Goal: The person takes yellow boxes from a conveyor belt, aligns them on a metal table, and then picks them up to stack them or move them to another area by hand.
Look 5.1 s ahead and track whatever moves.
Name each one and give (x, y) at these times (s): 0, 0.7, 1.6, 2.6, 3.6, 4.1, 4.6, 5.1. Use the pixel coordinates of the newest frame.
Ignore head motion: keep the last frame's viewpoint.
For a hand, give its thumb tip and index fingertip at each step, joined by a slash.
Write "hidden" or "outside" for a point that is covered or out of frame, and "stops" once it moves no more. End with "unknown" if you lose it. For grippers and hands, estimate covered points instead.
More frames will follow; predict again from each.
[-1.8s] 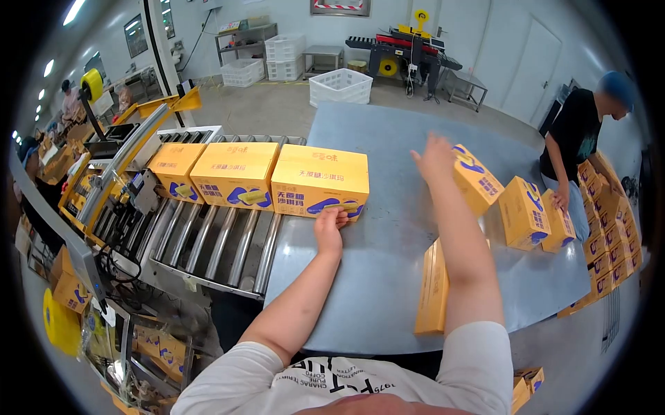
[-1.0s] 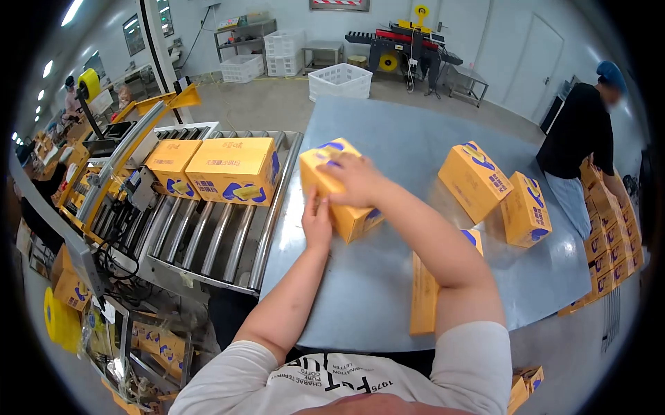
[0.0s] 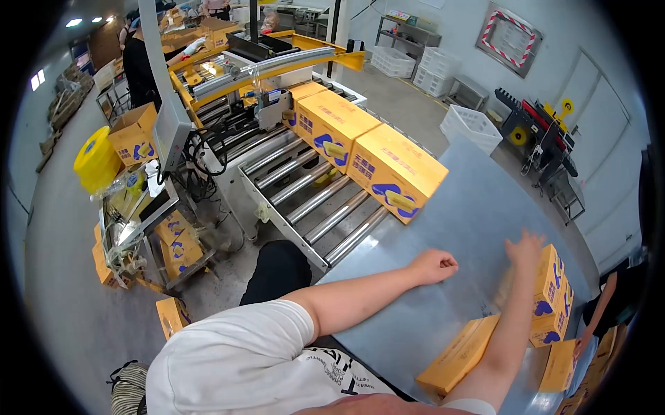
yellow box with blue print: (396, 171) (396, 171) (505, 249) (472, 261) stops
yellow box with blue print: (335, 128) (335, 128) (335, 128) (458, 213) (218, 280) (188, 329) (212, 322) (217, 318)
left hand: (456, 270)/(454, 267) (457, 269)/(455, 269) (454, 262)/(453, 262) (428, 227)/(422, 223) (248, 290)/(260, 252) (185, 332)/(198, 330) (220, 328)/(221, 332) (219, 329)/(204, 323)
right hand: (510, 244)/(526, 230) (504, 242)/(511, 238) (499, 240)/(528, 211) (483, 240)/(488, 212) (503, 184)/(496, 169) (487, 197)/(483, 193) (476, 203)/(472, 201) (474, 204)/(469, 196)

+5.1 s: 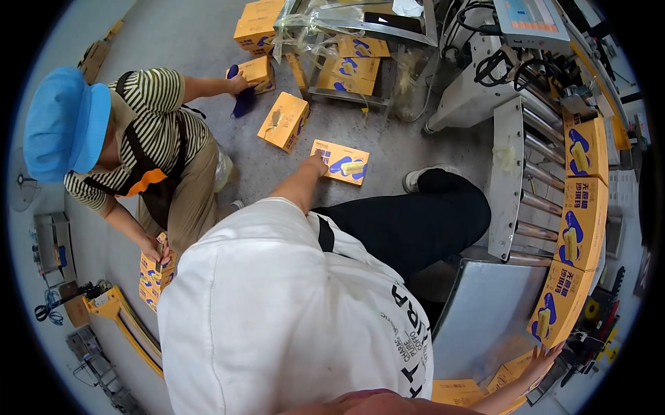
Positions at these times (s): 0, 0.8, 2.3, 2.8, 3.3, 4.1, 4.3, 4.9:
yellow box with blue print: (340, 162) (344, 162) hidden (212, 245) (212, 245) hidden hidden hidden
pair of joined yellow boxes: (572, 266) (572, 266) (572, 266) (574, 268) (575, 270) (594, 341) (599, 350) (517, 278)
left hand: (324, 167)/(316, 148) (342, 172)/(331, 158) (449, 195)/(442, 192) unknown

